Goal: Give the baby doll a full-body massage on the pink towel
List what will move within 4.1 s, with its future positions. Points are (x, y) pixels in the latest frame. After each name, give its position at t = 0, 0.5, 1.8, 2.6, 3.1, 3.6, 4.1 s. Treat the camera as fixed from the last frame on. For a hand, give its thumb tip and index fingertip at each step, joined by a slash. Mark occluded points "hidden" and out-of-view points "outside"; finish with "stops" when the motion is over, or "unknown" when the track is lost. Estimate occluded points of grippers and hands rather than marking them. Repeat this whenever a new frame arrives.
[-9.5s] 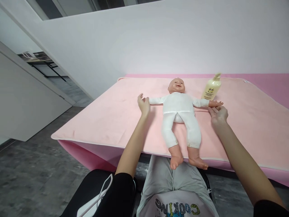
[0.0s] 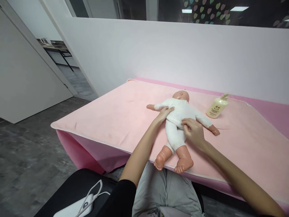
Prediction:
baby doll with white cloth body: (179, 117) (179, 117) (184, 118) stops
left hand: (175, 108)/(175, 108) (176, 112)/(175, 106) (171, 109)/(167, 106) (172, 112)/(166, 112) (172, 112)/(166, 112) (172, 112)/(166, 112) (172, 115)/(166, 112)
right hand: (185, 126)/(180, 126) (173, 145)/(174, 146) (207, 121)/(209, 118) (202, 123)/(206, 123) stops

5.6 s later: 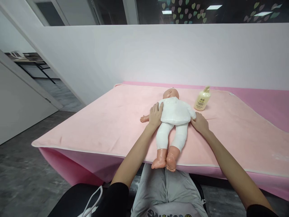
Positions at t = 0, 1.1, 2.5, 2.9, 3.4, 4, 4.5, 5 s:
left hand: (163, 113)/(162, 103) (169, 113)/(172, 112) (169, 110)/(170, 106) (172, 110)/(170, 110) (170, 110)/(170, 109) (169, 106)/(170, 103) (168, 106)/(169, 105) (164, 108)/(168, 105)
right hand: (191, 117)/(193, 117) (180, 120)/(179, 121) (180, 113)/(178, 115) (180, 114)/(177, 114) (176, 109)/(175, 107) (175, 109)/(176, 110) (176, 107)/(176, 104) (179, 108)/(177, 105)

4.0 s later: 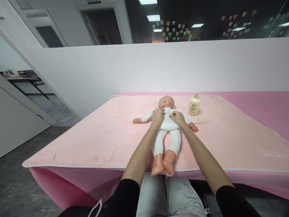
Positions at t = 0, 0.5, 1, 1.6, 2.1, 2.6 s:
left hand: (164, 114)/(165, 111) (163, 114)/(164, 113) (160, 116)/(163, 113) (158, 118)/(160, 115) (158, 118)/(160, 115) (156, 118)/(157, 116)
right hand: (170, 116)/(171, 117) (171, 114)/(170, 112) (173, 115)/(172, 112) (177, 117)/(174, 115) stops

